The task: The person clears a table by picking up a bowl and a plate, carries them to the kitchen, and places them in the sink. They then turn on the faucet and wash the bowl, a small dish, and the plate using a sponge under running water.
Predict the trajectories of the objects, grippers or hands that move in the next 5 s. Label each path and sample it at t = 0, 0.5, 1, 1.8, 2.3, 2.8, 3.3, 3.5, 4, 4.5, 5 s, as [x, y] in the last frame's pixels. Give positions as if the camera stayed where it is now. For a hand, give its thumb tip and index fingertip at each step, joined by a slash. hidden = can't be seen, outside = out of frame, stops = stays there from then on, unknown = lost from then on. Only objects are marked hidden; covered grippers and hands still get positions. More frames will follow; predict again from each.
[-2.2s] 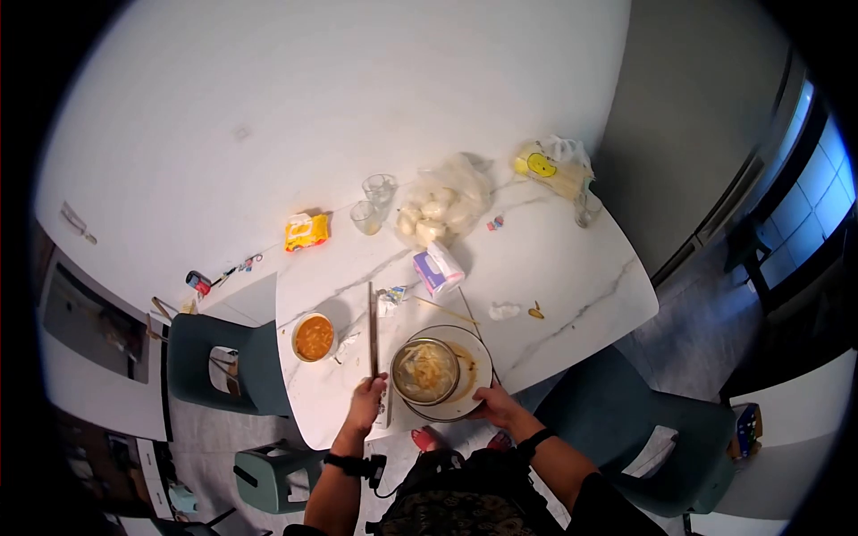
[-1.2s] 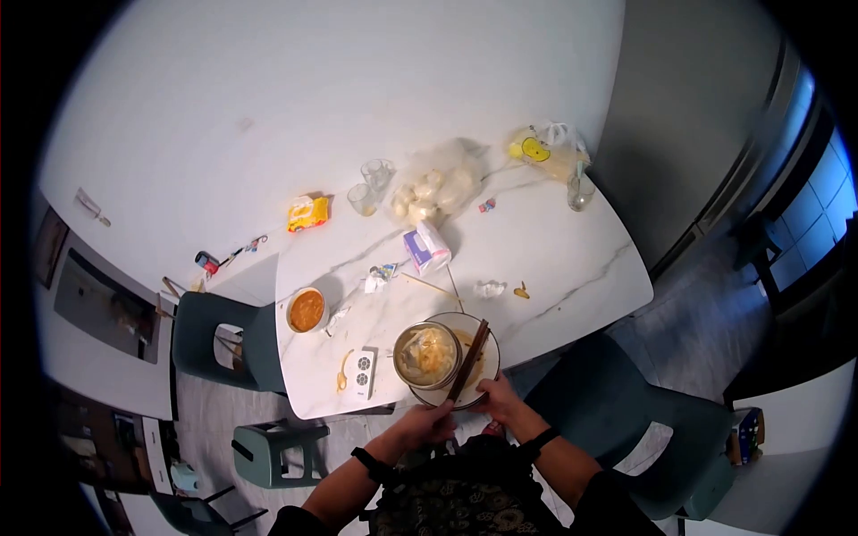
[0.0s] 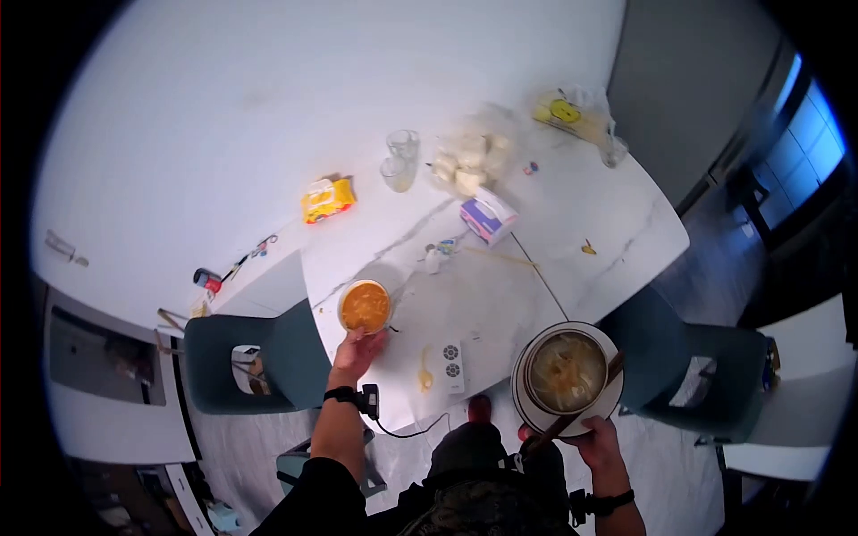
steel bowl: [566, 371] [579, 398] [619, 447] [690, 523] [740, 499] [780, 443] [798, 380] [801, 356] [806, 308] [806, 268] [795, 215]
white dark-rimmed plate with sauce stains: [568, 382] [581, 406] [621, 456] [685, 531] [736, 507] [779, 450] [796, 384] [799, 360] [805, 311] [806, 270] [796, 219]
bunch of brown chopsticks: [576, 409] [580, 436] [614, 483] outside [728, 519] [774, 463] [795, 400] [798, 378] [808, 325] [808, 281] [800, 229]
bowl of orange soup: [365, 308] [357, 305] [397, 354] [688, 484] [763, 455] [787, 414] [797, 354] [795, 332] [796, 277] [791, 225] [778, 182]
left hand: [362, 329]/[371, 324] [355, 327]/[363, 321] [380, 381]/[392, 373] [677, 496]/[676, 481] [761, 455]/[758, 448] [782, 420]/[778, 412] [792, 360]/[787, 353] [791, 338]/[785, 329] [794, 282]/[787, 277] [789, 224]/[783, 222] [776, 182]/[773, 183]
right hand: [587, 421]/[582, 401] [594, 449]/[591, 424] [622, 495]/[621, 474] outside [726, 531]/[725, 518] [775, 473]/[772, 462] [796, 407]/[792, 399] [800, 384]/[795, 376] [810, 331]/[805, 324] [811, 285]/[806, 281] [803, 232]/[799, 230]

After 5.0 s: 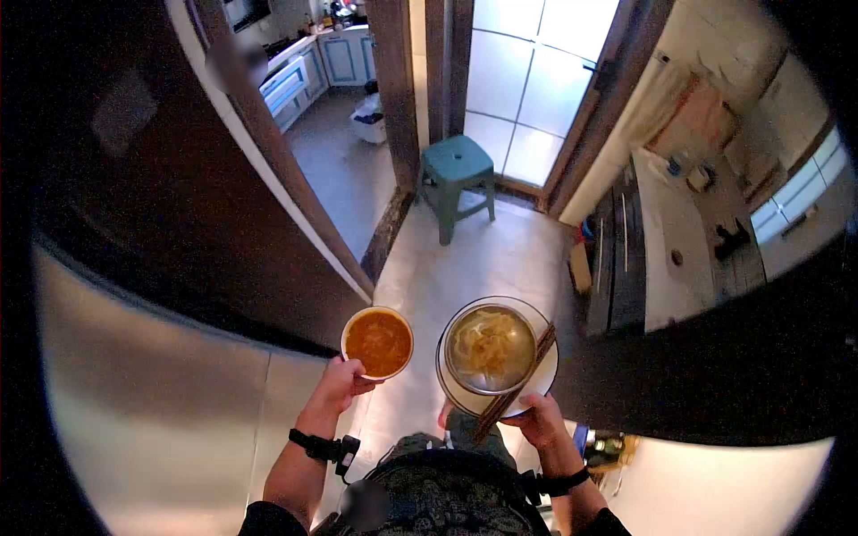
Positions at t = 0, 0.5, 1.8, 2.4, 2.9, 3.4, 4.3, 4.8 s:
steel bowl: [491, 348] [454, 180] [331, 93] [298, 59] [316, 35] [342, 20] [373, 5] [376, 4]
white dark-rimmed plate with sauce stains: [497, 358] [458, 181] [330, 90] [302, 55] [314, 34] [340, 19] [369, 4] [374, 2]
bunch of brown chopsticks: [517, 382] [477, 192] [342, 88] [307, 52] [316, 33] [342, 18] [372, 3] [379, 0]
bowl of orange soup: [377, 343] [372, 194] [277, 93] [269, 75] [287, 44] [311, 24] [330, 17] [331, 17]
left hand: [361, 369]/[368, 356] [361, 219]/[363, 216] [274, 105]/[275, 108] [262, 85]/[265, 88] [280, 51]/[283, 52] [305, 29]/[308, 30] [326, 21]/[328, 23] [328, 20]/[329, 23]
right hand: [523, 402]/[516, 383] [488, 208]/[483, 206] [350, 91]/[346, 95] [312, 57]/[310, 60] [318, 37]/[318, 38] [343, 21]/[345, 23] [372, 5]/[372, 6] [379, 2]/[380, 5]

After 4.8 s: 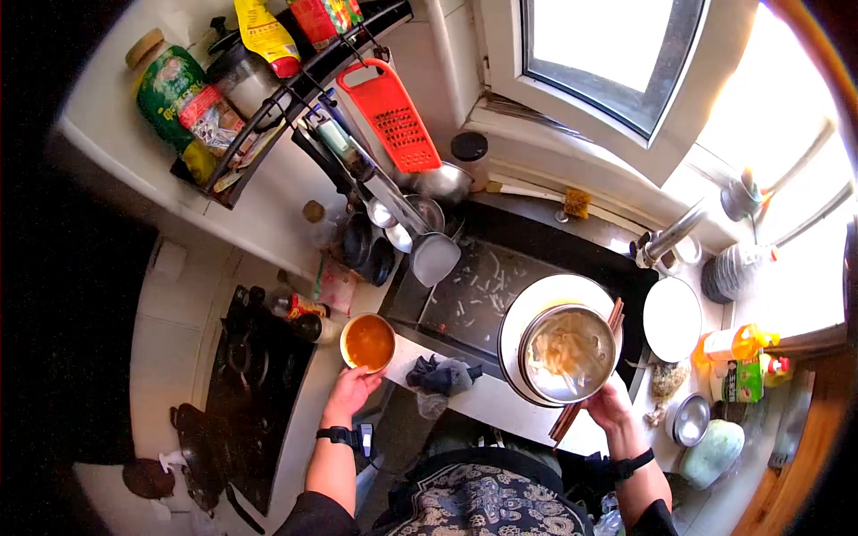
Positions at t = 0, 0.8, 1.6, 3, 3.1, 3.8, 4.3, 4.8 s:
steel bowl: [568, 354] [554, 307] [554, 313] [569, 319] [569, 319] [568, 320] [571, 318] [566, 304]
white dark-rimmed plate with sauce stains: [558, 339] [561, 291] [562, 297] [572, 308] stops
bunch of brown chopsticks: [593, 374] [606, 298] [592, 293] [611, 319] stops
left hand: [364, 367]/[373, 360] [527, 242]/[530, 267] [542, 265]/[552, 281] [559, 312]/[554, 314] [558, 315]/[553, 314] [555, 327]/[542, 317] [562, 322]/[550, 306] [552, 319]/[551, 295]
right hand: [590, 375]/[583, 359] [585, 326]/[579, 313] [576, 332]/[576, 327] [587, 322]/[593, 321] [587, 323]/[592, 322] [587, 322]/[591, 317] [596, 319]/[598, 316] [643, 241]/[654, 229]

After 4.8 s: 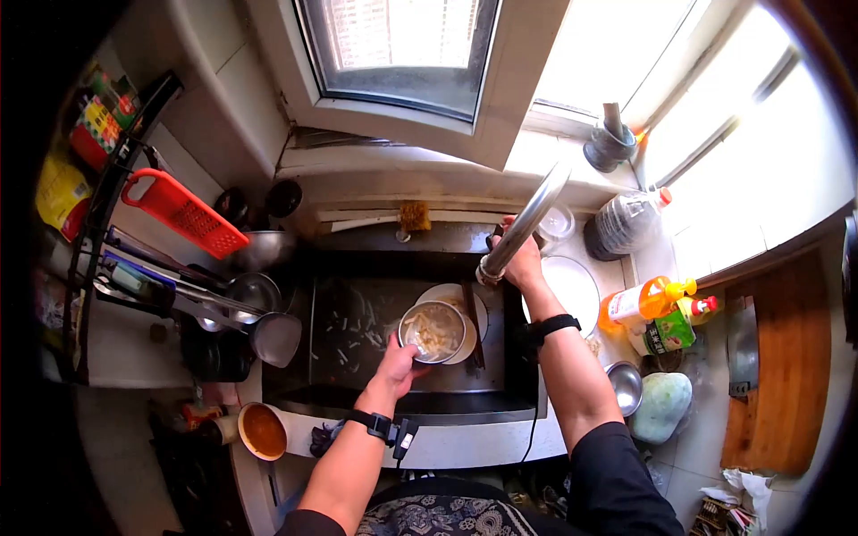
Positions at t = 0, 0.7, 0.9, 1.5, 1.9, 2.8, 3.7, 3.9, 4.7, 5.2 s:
steel bowl: [432, 331] [454, 316] [451, 317] [449, 316] [449, 322] [440, 339] [446, 327] [441, 326] [442, 322] [428, 327]
tan loofah sponge: [593, 347] [593, 347] [593, 347] [593, 347] [593, 347] [560, 374] hidden hidden [435, 349] [440, 339]
left hand: [421, 353]/[413, 325] [439, 335]/[435, 311] [436, 332]/[434, 311] [439, 332]/[443, 320] [438, 339]/[455, 338] [434, 359]/[437, 347] [421, 329]/[416, 317] [423, 333]/[424, 320] [425, 325]/[430, 325] [414, 322]/[420, 330]
right hand: [496, 238]/[507, 219] [485, 267]/[496, 235] [488, 302]/[496, 274] [498, 380]/[508, 356] [502, 393]/[512, 373] [556, 380]/[572, 367] [442, 364]/[429, 349] [450, 357]/[444, 347] [440, 358]/[431, 344] [453, 353]/[444, 347]

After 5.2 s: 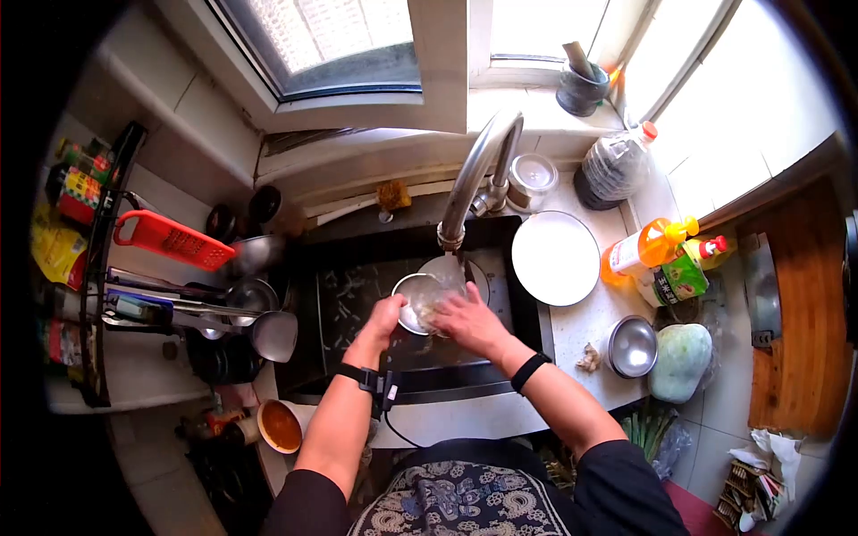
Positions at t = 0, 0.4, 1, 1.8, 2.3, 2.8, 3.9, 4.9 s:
steel bowl: [420, 303] [427, 307] [445, 298] [438, 300] [448, 308] stops
tan loofah sponge: [430, 314] [438, 322] [483, 279] [464, 324] [524, 341] [523, 337] [488, 335] [555, 317]
orange dish soap pump bottle: [643, 249] [643, 249] [643, 249] [643, 249] [643, 249] [643, 249] [643, 249] [611, 310]
left hand: [406, 300]/[414, 307] [409, 298]/[421, 307] [417, 293]/[436, 291] [434, 313]/[435, 302] [453, 336]/[459, 326] [524, 336]/[524, 318] [482, 328]/[485, 311] [546, 323]/[556, 290]
right hand: [445, 326]/[435, 321] [450, 328]/[441, 323] [471, 271]/[466, 277] [468, 303]/[463, 309] [528, 328]/[523, 330] [546, 311]/[530, 316] [662, 250]/[678, 239] [645, 308]/[654, 285]

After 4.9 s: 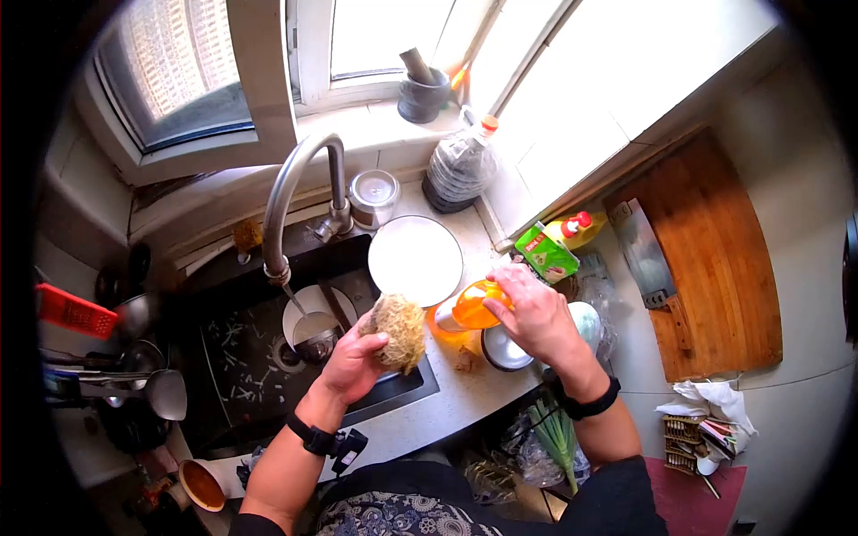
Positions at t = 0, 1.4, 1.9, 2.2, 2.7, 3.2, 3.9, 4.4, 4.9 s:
tan loofah sponge: [397, 331] [435, 322] [355, 353] [366, 359] [375, 357] [298, 328] hidden hidden hidden
left hand: [388, 338]/[397, 303] [417, 321]/[437, 291] [335, 343]/[356, 353] [305, 340]/[321, 353] [315, 364]/[326, 360] [295, 346]/[295, 337] [288, 335]/[284, 326] [282, 334]/[288, 331] [264, 321]/[294, 316]
right hand: [492, 303]/[497, 278] [506, 324]/[503, 269] [353, 366]/[358, 336] [368, 372]/[369, 349] [373, 367]/[372, 341] [311, 343]/[297, 314] [302, 364]/[289, 345] [295, 379]/[283, 359] [317, 293]/[306, 309]

